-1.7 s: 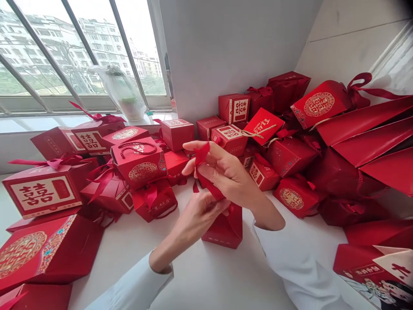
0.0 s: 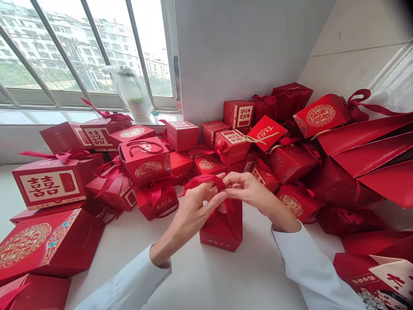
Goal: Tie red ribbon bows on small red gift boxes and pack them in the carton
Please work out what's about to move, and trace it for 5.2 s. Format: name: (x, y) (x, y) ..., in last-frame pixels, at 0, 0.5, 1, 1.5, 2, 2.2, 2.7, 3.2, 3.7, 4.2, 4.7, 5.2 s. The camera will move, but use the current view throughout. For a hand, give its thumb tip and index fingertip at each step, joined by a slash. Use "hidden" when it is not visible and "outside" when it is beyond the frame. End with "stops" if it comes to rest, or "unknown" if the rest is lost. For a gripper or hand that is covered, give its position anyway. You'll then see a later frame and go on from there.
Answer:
red satin ribbon: (212, 182) (228, 179) (222, 188) (223, 186) (224, 192) (224, 188) (225, 186) (221, 194) (219, 201) (223, 200) (226, 202) (227, 203)
left hand: (227, 194)/(226, 196) (223, 193)/(224, 188) (228, 209)/(242, 201) (224, 204)/(229, 208) (220, 199)/(226, 192) (218, 198)/(225, 183) (220, 203)/(232, 198) (218, 199)/(219, 205) (222, 194)/(219, 207) (221, 194)/(212, 210) (221, 195)/(214, 209) (223, 195)/(216, 210)
right hand: (219, 192)/(219, 194) (231, 185)/(235, 187) (224, 191)/(225, 196) (223, 182)/(220, 185) (227, 190)/(222, 178) (231, 186)/(223, 179) (231, 187)/(225, 177) (220, 209)/(222, 194) (224, 206)/(227, 205) (227, 201)/(231, 203) (227, 199)/(217, 187) (237, 207)/(236, 210)

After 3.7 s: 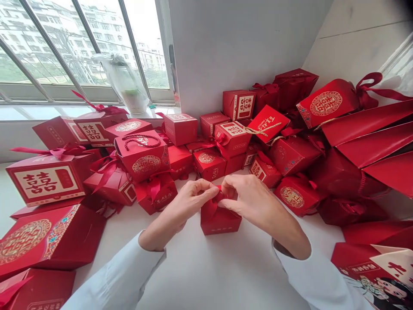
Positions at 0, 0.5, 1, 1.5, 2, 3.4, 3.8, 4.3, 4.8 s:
red satin ribbon: (219, 195) (222, 193) (225, 195) (226, 196) (225, 198) (227, 196) (229, 196) (225, 197) (227, 203)
left hand: (222, 187)/(218, 201) (221, 187)/(211, 203) (221, 188)/(214, 203) (222, 188)/(215, 203) (220, 187)/(214, 203) (222, 188)/(216, 204) (220, 187)/(215, 204) (223, 190)/(222, 204) (208, 196)/(222, 192)
right hand: (224, 199)/(227, 198) (227, 194)/(230, 196) (226, 192)/(216, 180) (236, 200)/(235, 203) (239, 189)/(243, 193) (243, 197)/(239, 200) (258, 189)/(250, 183) (234, 208)/(235, 203) (237, 204)/(250, 208)

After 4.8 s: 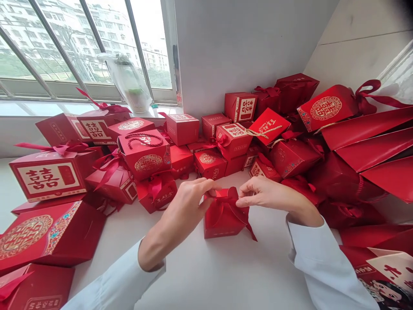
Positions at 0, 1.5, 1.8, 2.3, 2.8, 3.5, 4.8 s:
left hand: (210, 196)/(223, 192) (215, 205)/(203, 211) (219, 200)/(204, 208) (216, 201)/(207, 208) (215, 198)/(205, 205) (200, 217)/(188, 222) (225, 203)/(229, 197)
right hand: (238, 204)/(251, 208) (239, 209)/(245, 209) (238, 212)/(246, 210) (238, 203)/(249, 204) (239, 209)/(250, 208) (234, 211)/(245, 211) (241, 211)/(238, 204)

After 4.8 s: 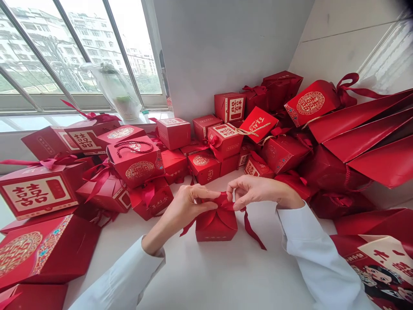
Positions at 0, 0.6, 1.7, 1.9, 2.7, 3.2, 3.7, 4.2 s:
small red gift box with petal flaps: (216, 221) (218, 223) (218, 223) (222, 224) (223, 227) (218, 233) stops
red satin ribbon: (223, 202) (229, 200) (230, 199) (230, 196) (223, 195) (226, 206) stops
left hand: (218, 205)/(223, 198) (223, 202)/(220, 195) (225, 205)/(216, 179) (228, 211)/(223, 194) (230, 213)/(223, 188) (223, 207)/(224, 209) (223, 204)/(225, 206) (226, 202)/(224, 200)
right hand: (234, 211)/(232, 205) (244, 200)/(240, 191) (247, 190)/(244, 189) (241, 184)/(240, 183) (226, 180)/(214, 184) (241, 233)/(232, 244) (226, 214)/(241, 221) (228, 210)/(227, 216)

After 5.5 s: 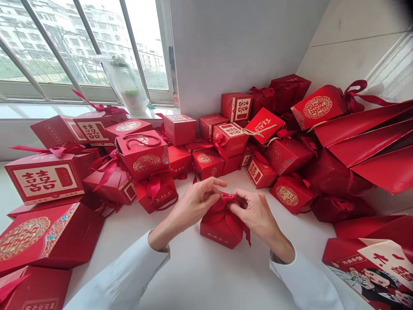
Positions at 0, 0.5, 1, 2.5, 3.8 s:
left hand: (221, 195)/(228, 189) (221, 196)/(224, 189) (228, 201)/(223, 189) stops

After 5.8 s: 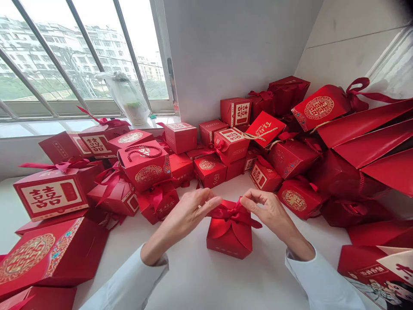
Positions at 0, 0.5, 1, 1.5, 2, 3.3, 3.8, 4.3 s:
left hand: (225, 200)/(219, 209) (224, 219)/(215, 210) (222, 222)/(212, 211) (224, 224)/(234, 220) (227, 205)/(223, 198) (226, 208)/(227, 212) (226, 206)/(226, 210) (229, 208)/(228, 213)
right hand: (241, 198)/(246, 209) (241, 200)/(242, 196) (222, 209)/(224, 213) (225, 197)/(229, 200) (228, 187)/(226, 193) (243, 201)/(237, 191) (232, 230)/(222, 217) (263, 222)/(257, 230)

